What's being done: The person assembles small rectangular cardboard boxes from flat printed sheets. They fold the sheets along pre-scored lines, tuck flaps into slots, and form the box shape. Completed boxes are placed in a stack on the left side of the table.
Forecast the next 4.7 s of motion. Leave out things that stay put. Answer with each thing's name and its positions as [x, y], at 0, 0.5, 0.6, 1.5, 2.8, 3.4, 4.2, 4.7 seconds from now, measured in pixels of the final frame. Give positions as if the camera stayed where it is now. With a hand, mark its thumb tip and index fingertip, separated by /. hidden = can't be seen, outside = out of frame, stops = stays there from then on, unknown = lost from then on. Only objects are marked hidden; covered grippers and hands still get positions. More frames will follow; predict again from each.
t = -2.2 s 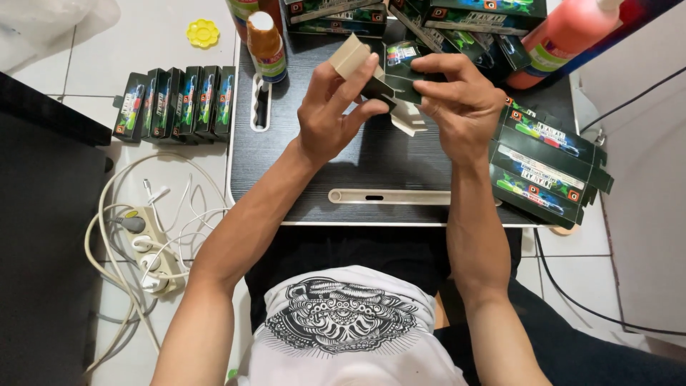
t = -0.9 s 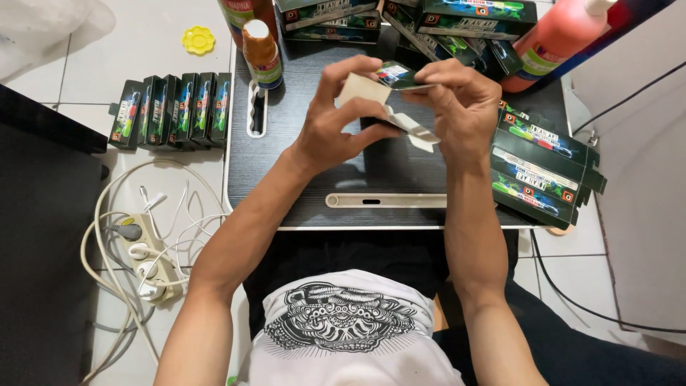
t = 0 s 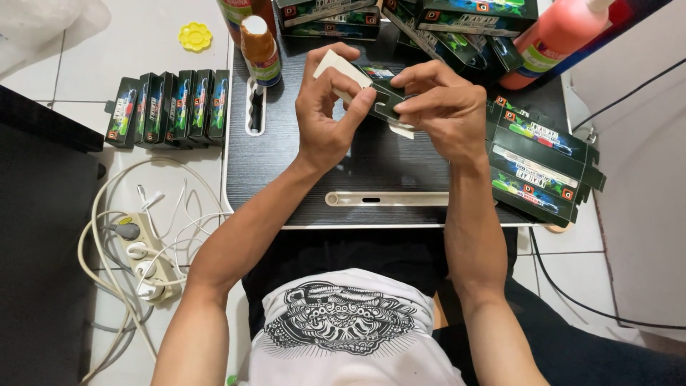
dark green printed cardboard box: [377, 96] [388, 121] [389, 120] [389, 82] [389, 74] [380, 60] [361, 65] [369, 69]
left hand: [370, 91]/[362, 102] [380, 78]/[354, 48] [384, 73]/[337, 25] [383, 121]/[375, 117] [362, 100]/[353, 68] [366, 95]/[363, 96] [341, 79]/[339, 105] [347, 83]/[354, 102]
right hand: [398, 113]/[399, 105] [392, 112]/[396, 103] [394, 106]/[396, 94] [409, 113]/[409, 106] [377, 118]/[383, 113] [377, 112]/[368, 123] [356, 119]/[365, 127] [363, 118]/[363, 131]

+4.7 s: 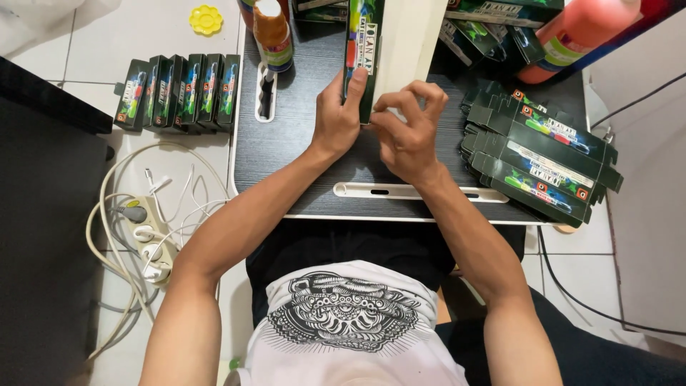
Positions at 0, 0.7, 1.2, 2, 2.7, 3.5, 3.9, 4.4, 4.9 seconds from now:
dark green printed cardboard box: [384, 58] [387, 54] [396, 62] [388, 114] [387, 117] [381, 120] [383, 112] [395, 87] [406, 71]
left hand: [361, 71]/[367, 92] [369, 78]/[363, 89] [402, 117]/[375, 85] [398, 97]/[389, 96] [403, 97]/[387, 95] [403, 108]/[384, 99] [401, 98]/[384, 98] [421, 102]/[398, 17] [402, 94]/[393, 72]
right hand: [376, 109]/[375, 122] [418, 79]/[420, 66] [432, 44]/[425, 58] [399, 108]/[397, 105] [396, 104]/[398, 111] [385, 105]/[392, 113] [389, 92]/[394, 100] [402, 87]/[407, 106] [413, 65]/[403, 88]

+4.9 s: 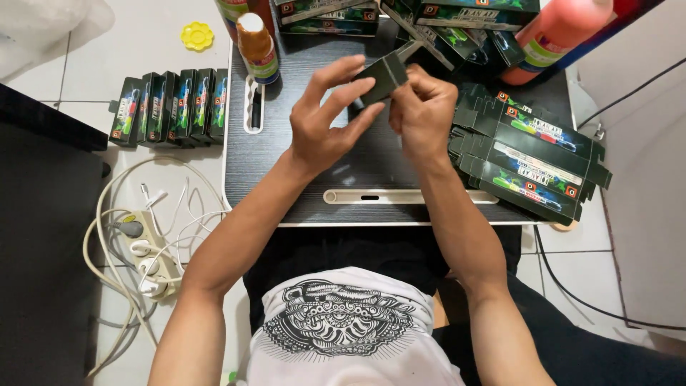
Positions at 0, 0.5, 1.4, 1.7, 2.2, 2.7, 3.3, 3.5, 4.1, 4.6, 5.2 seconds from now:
dark green printed cardboard box: [384, 79] [380, 94] [377, 76] [371, 82] [371, 73] [380, 66] [377, 93] [378, 98] [375, 96] stops
left hand: [382, 102]/[370, 82] [380, 122]/[366, 101] [375, 116]/[369, 110] [377, 118]/[368, 112] [350, 94]/[321, 64] [336, 76]/[323, 67] [324, 95]/[314, 109] [313, 101]/[311, 110] [324, 88]/[303, 79] [316, 89]/[312, 81] [319, 82]/[317, 80]
right hand: [391, 73]/[383, 96] [400, 64]/[402, 71] [370, 97]/[378, 105] [370, 101]/[377, 104] [424, 57]/[422, 62] [430, 75]/[430, 78] [429, 93]/[429, 96] [427, 95]/[436, 102] [425, 94]/[431, 95] [423, 83]/[423, 85] [417, 91]/[418, 81]

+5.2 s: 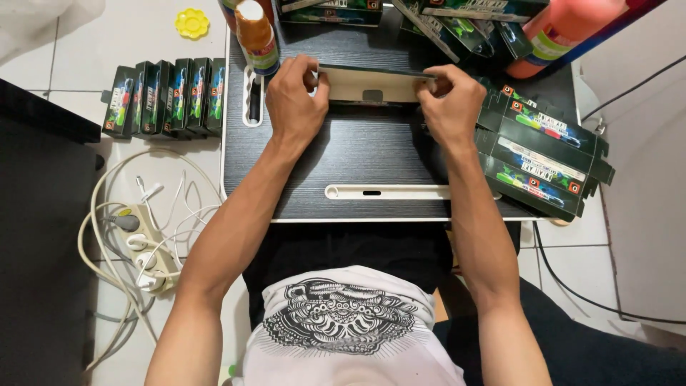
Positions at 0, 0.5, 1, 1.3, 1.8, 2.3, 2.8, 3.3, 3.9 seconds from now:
left hand: [320, 74]/[318, 72] [328, 73]/[320, 84] [328, 67]/[326, 63] [321, 83]/[331, 68] [343, 84]/[333, 71] [343, 85]/[336, 69] [343, 98]/[337, 80] stops
right hand: [421, 84]/[422, 74] [413, 86]/[423, 83] [420, 78]/[418, 75] [426, 93]/[420, 72] [414, 87]/[420, 76] [391, 95]/[414, 77] [404, 96]/[416, 78] [412, 95]/[418, 82] [415, 89]/[419, 80]

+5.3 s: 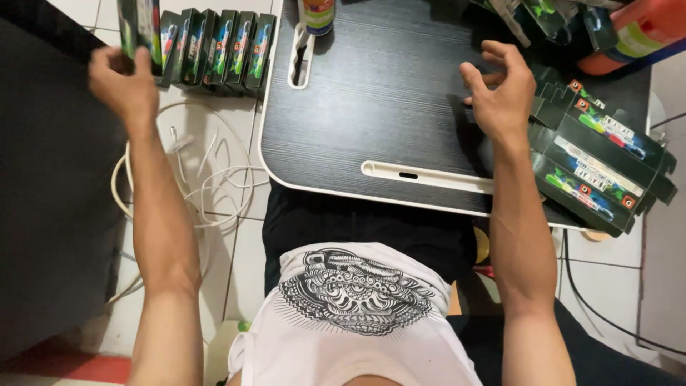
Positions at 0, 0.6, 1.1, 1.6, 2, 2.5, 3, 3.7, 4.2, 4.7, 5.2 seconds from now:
dark green printed cardboard box: [139, 30] [161, 53] [175, 57] stops
flat printed box sheet with white back: [596, 161] [596, 161] [596, 161] [596, 161] [600, 156] [612, 146] outside [418, 83] [419, 89] [419, 88] [416, 84]
left hand: [139, 50]/[126, 51] [151, 60]/[119, 47] [452, 118]/[459, 99] [441, 111]/[448, 93] [440, 111]/[445, 97] [441, 117]/[440, 107] [451, 95]/[444, 89] [380, 69]/[375, 33] [415, 99]/[419, 80] [422, 115]/[418, 93] [432, 139]/[426, 123]
right hand: [463, 66]/[481, 47] [459, 73]/[476, 56] [470, 115]/[494, 71] [542, 199]/[577, 151] [565, 185]/[567, 166] [615, 175]/[603, 169] outside [459, 113]/[470, 96] [460, 115]/[471, 107] [442, 137]/[449, 122] [447, 119]/[456, 121]

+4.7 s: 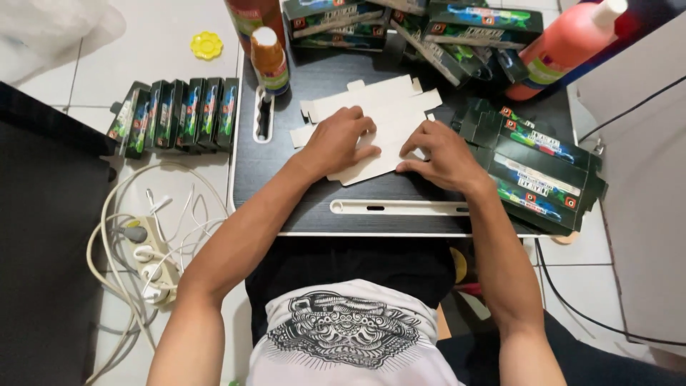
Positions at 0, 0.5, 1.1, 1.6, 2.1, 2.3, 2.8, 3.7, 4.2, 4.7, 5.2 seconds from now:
flat printed box sheet with white back: [370, 129] [368, 126] [358, 131] [359, 130] [356, 133] [355, 131] [356, 131] [358, 135] [359, 134] stops
left hand: [376, 151]/[370, 132] [388, 171]/[381, 158] [384, 166]/[382, 161] [389, 163]/[382, 151] [390, 149]/[364, 133] [394, 148]/[363, 130] [389, 176]/[363, 130] [377, 192]/[367, 136] [398, 167]/[366, 133] [392, 165]/[365, 132] [382, 189]/[365, 133]
right hand: [397, 169]/[401, 155] [399, 152]/[407, 153] [394, 151]/[403, 143] [390, 147]/[410, 125] [389, 134]/[412, 121] [387, 124]/[410, 122] [391, 111]/[425, 121] [387, 142]/[410, 130] [386, 142]/[411, 129] [388, 124]/[413, 127] [394, 101]/[432, 117]

